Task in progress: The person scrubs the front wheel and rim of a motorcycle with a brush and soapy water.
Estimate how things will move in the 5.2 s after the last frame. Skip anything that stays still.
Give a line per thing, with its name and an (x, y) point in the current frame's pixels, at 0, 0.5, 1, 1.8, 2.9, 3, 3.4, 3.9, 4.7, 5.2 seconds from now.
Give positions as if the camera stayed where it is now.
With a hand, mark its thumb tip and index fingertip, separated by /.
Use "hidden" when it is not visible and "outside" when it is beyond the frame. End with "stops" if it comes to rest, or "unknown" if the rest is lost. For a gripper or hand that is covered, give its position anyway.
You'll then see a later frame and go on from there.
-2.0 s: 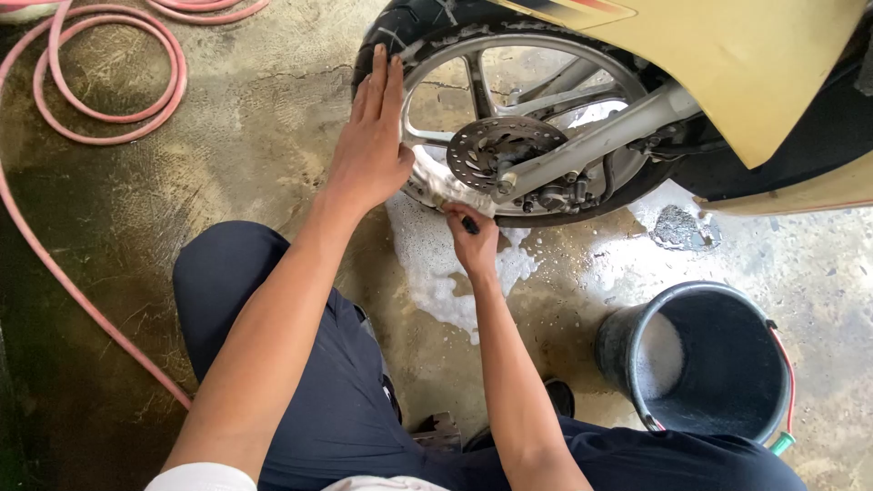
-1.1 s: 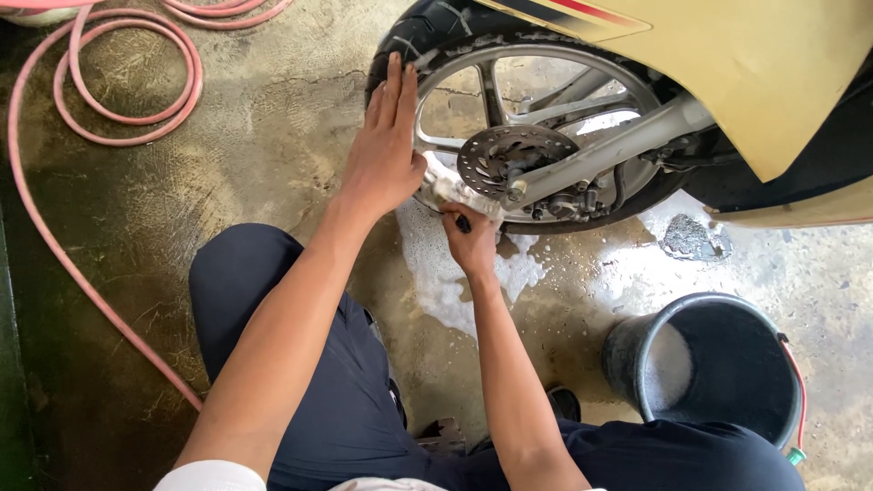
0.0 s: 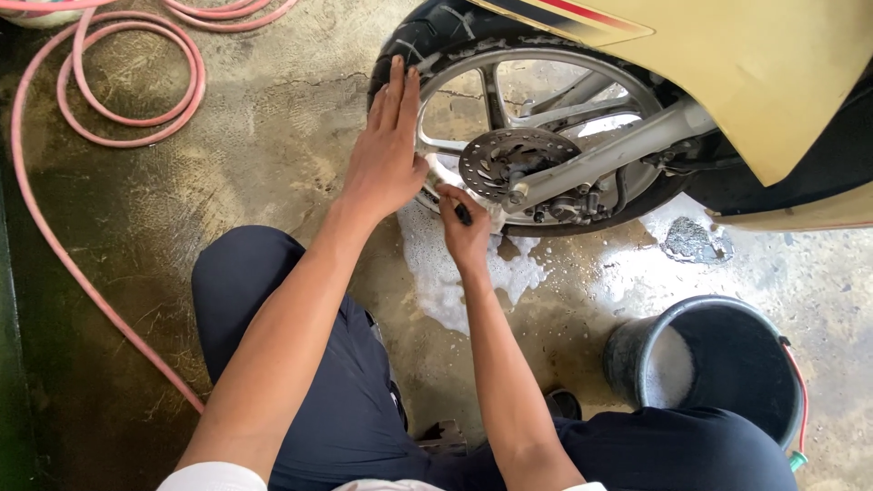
small black-handled brush: (456, 206) (454, 203) (463, 203) (461, 219) (479, 222) (481, 220) (479, 221) (490, 216) (503, 229) (516, 228)
right hand: (441, 201)/(439, 185) (441, 198)/(438, 184) (450, 201)/(446, 187) (452, 215)/(451, 204) (470, 222)/(465, 211) (469, 217)/(465, 205) (468, 218)/(466, 207) (483, 216)/(482, 203) (492, 224)/(488, 215) (510, 227)/(507, 214)

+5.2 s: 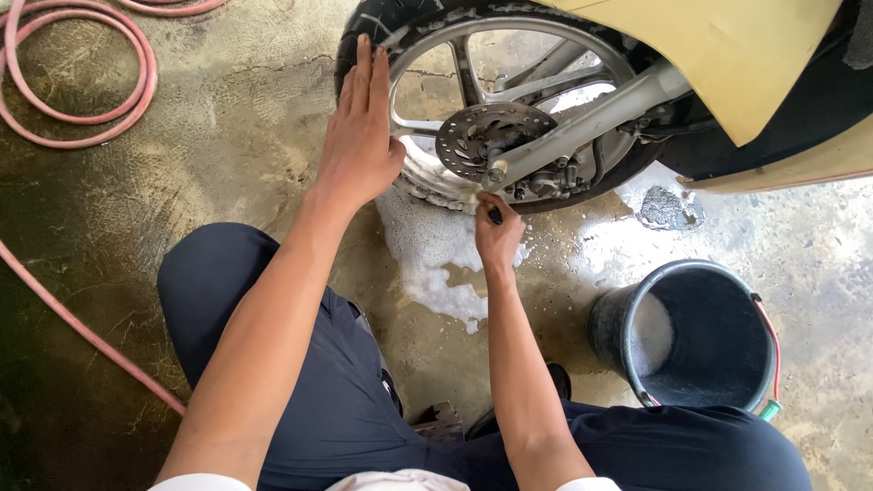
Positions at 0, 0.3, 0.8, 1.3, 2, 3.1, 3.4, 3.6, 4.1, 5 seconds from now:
small black-handled brush: (490, 209) (490, 213) (484, 213) (466, 212) (467, 211) (467, 207) (469, 208) (472, 209) (490, 209) (495, 213)
right hand: (483, 208)/(480, 196) (482, 209)/(478, 198) (471, 213)/(467, 203) (452, 212)/(446, 198) (453, 208)/(449, 199) (449, 205)/(447, 196) (455, 204)/(452, 195) (456, 206)/(453, 198) (479, 205)/(474, 198) (486, 212)/(484, 203)

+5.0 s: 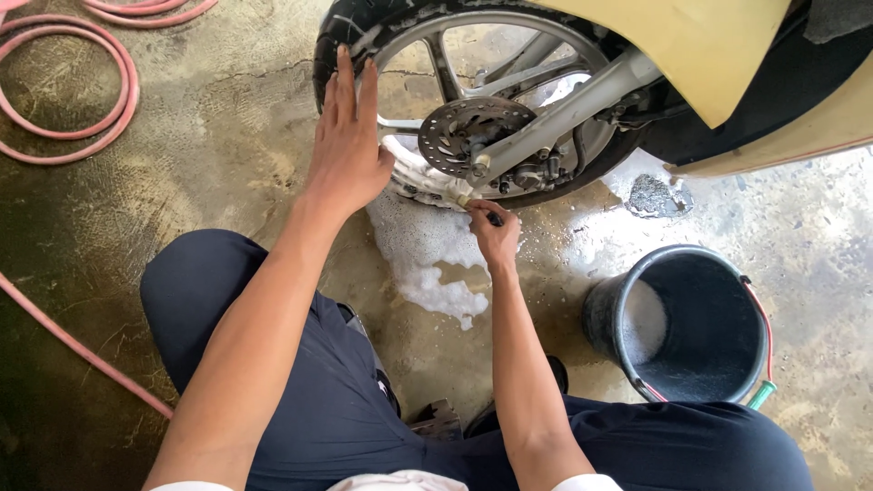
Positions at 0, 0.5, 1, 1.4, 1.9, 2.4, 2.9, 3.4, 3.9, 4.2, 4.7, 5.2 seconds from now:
small black-handled brush: (483, 211) (483, 211) (479, 213) (487, 210) (503, 206) (494, 209) (481, 214) (478, 210) (479, 211) (485, 211) (455, 217) (510, 230)
left hand: (376, 154)/(365, 60) (379, 154)/(369, 62) (376, 153)/(372, 64) (375, 155)/(368, 62) (373, 154)/(372, 65) (378, 155)/(370, 64) (379, 157)/(371, 66) (378, 157)/(371, 65) (376, 158)/(369, 69) (378, 154)/(369, 66) (379, 168)/(379, 77) (439, 225)/(462, 178)
right hand: (473, 211)/(472, 203) (475, 210)/(469, 203) (471, 214)/(469, 203) (477, 208)/(471, 198) (493, 204)/(488, 194) (487, 211)/(485, 199) (474, 214)/(467, 204) (474, 214)/(467, 205) (470, 210)/(464, 200) (480, 208)/(478, 198) (445, 222)/(440, 209) (505, 236)/(504, 224)

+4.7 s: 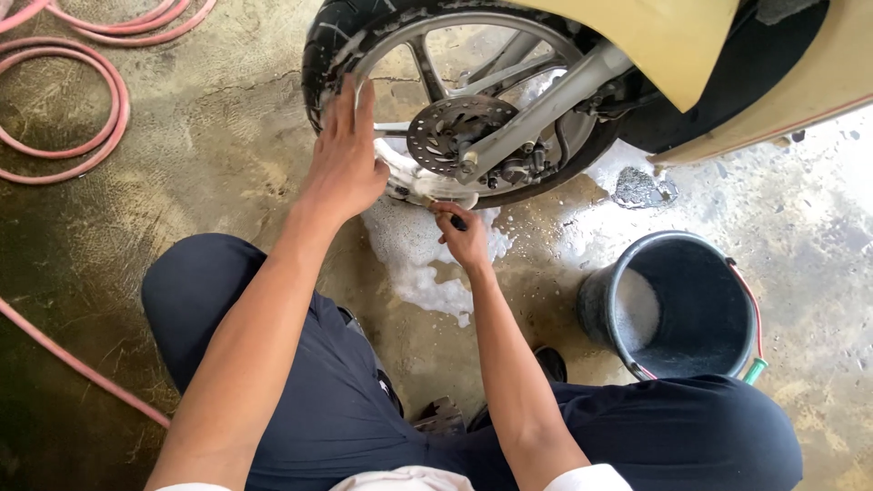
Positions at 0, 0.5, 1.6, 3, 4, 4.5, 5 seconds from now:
small black-handled brush: (447, 214) (502, 224) (616, 314) (656, 209) (496, 206) (506, 208) (506, 209)
left hand: (371, 167)/(367, 80) (432, 221)/(452, 175) (578, 288)/(618, 268) (528, 205)/(595, 147) (424, 201)/(443, 164) (429, 206)/(449, 161) (428, 212)/(448, 162)
right hand: (438, 219)/(432, 207) (497, 230)/(496, 219) (609, 308)/(610, 304) (635, 216)/(634, 200) (484, 213)/(483, 206) (496, 207)/(494, 194) (498, 207)/(500, 199)

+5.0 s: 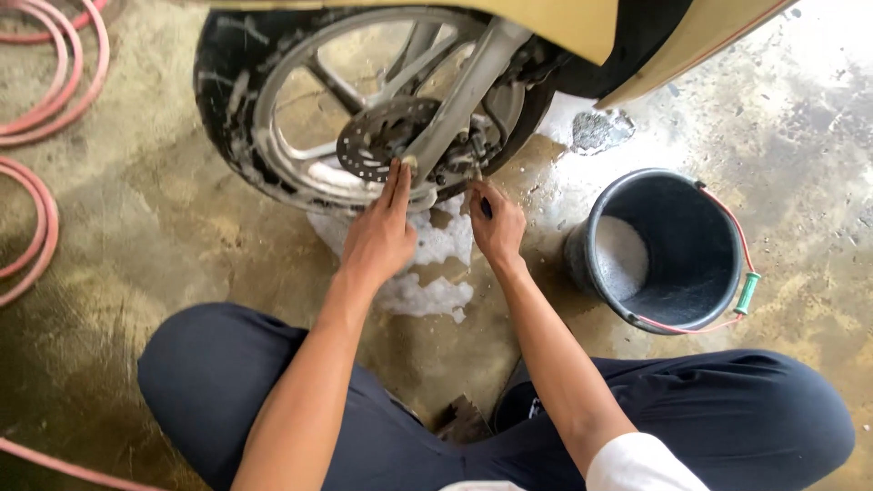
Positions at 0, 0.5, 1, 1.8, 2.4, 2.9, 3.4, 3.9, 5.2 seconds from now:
right hand: (473, 196)/(472, 187) (471, 199)/(466, 188) (467, 205)/(463, 195) (470, 198)/(465, 185) (458, 205)/(453, 196) (460, 205)/(458, 195) (460, 201)/(454, 192) (458, 202)/(456, 194) (467, 195)/(462, 185)

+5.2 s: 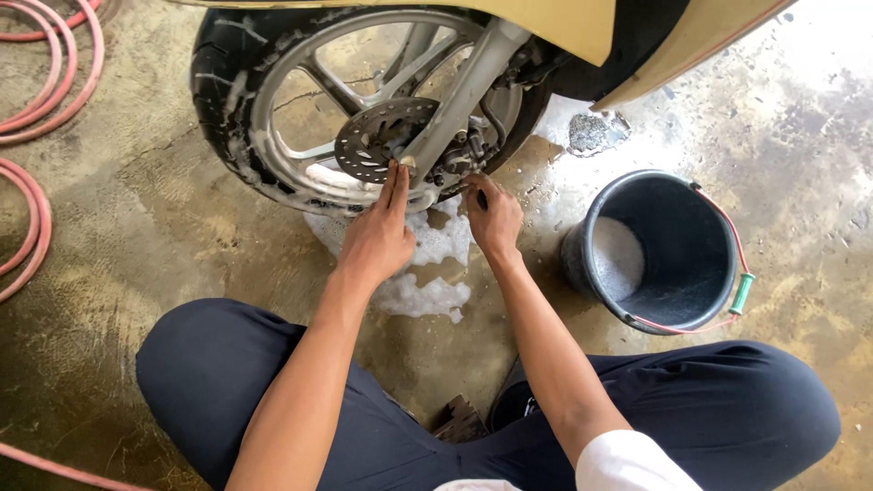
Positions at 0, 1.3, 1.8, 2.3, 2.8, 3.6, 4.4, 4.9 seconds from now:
small black-handled brush: (477, 190) (483, 191) (481, 190) (473, 193) (460, 201) (435, 207) (448, 200) (451, 201)
right hand: (471, 192)/(465, 182) (474, 193)/(469, 180) (472, 192)/(467, 179) (464, 197)/(457, 185) (451, 205)/(447, 195) (426, 213)/(419, 202) (440, 204)/(438, 197) (443, 204)/(438, 193)

